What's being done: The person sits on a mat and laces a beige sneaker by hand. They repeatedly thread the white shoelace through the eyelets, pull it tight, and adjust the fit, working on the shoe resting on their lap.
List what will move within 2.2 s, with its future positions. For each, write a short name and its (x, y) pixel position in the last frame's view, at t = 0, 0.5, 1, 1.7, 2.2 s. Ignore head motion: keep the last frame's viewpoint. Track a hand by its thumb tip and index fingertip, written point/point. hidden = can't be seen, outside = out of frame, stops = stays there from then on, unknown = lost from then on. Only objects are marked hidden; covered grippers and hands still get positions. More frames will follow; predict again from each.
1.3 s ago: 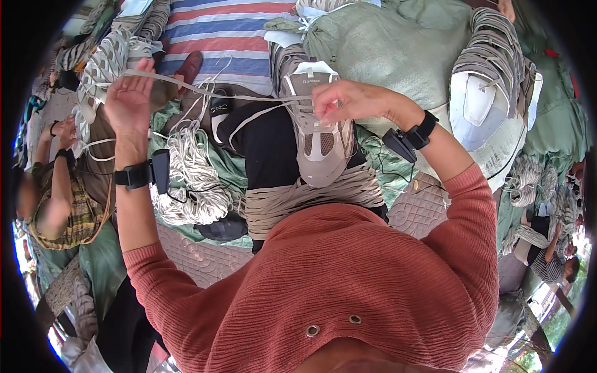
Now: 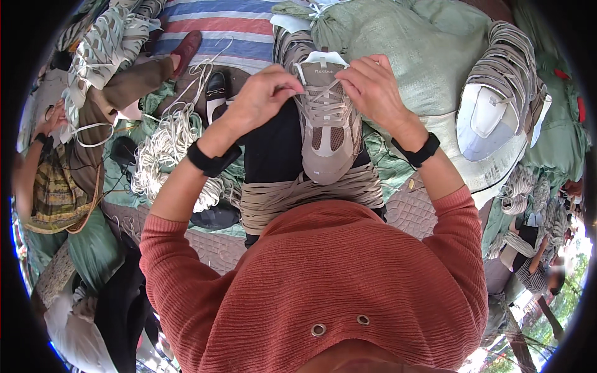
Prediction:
off-white shoelace: (323, 97) (329, 95) (330, 101) (334, 92) (332, 94)
left hand: (292, 92)/(298, 88) (316, 104)/(314, 95) (309, 103)/(306, 96) (313, 94)/(314, 88) (304, 74)/(305, 68)
right hand: (346, 81)/(342, 76) (340, 88)/(347, 85) (353, 104)/(352, 95) (358, 87)/(361, 85) (356, 90)/(359, 87)

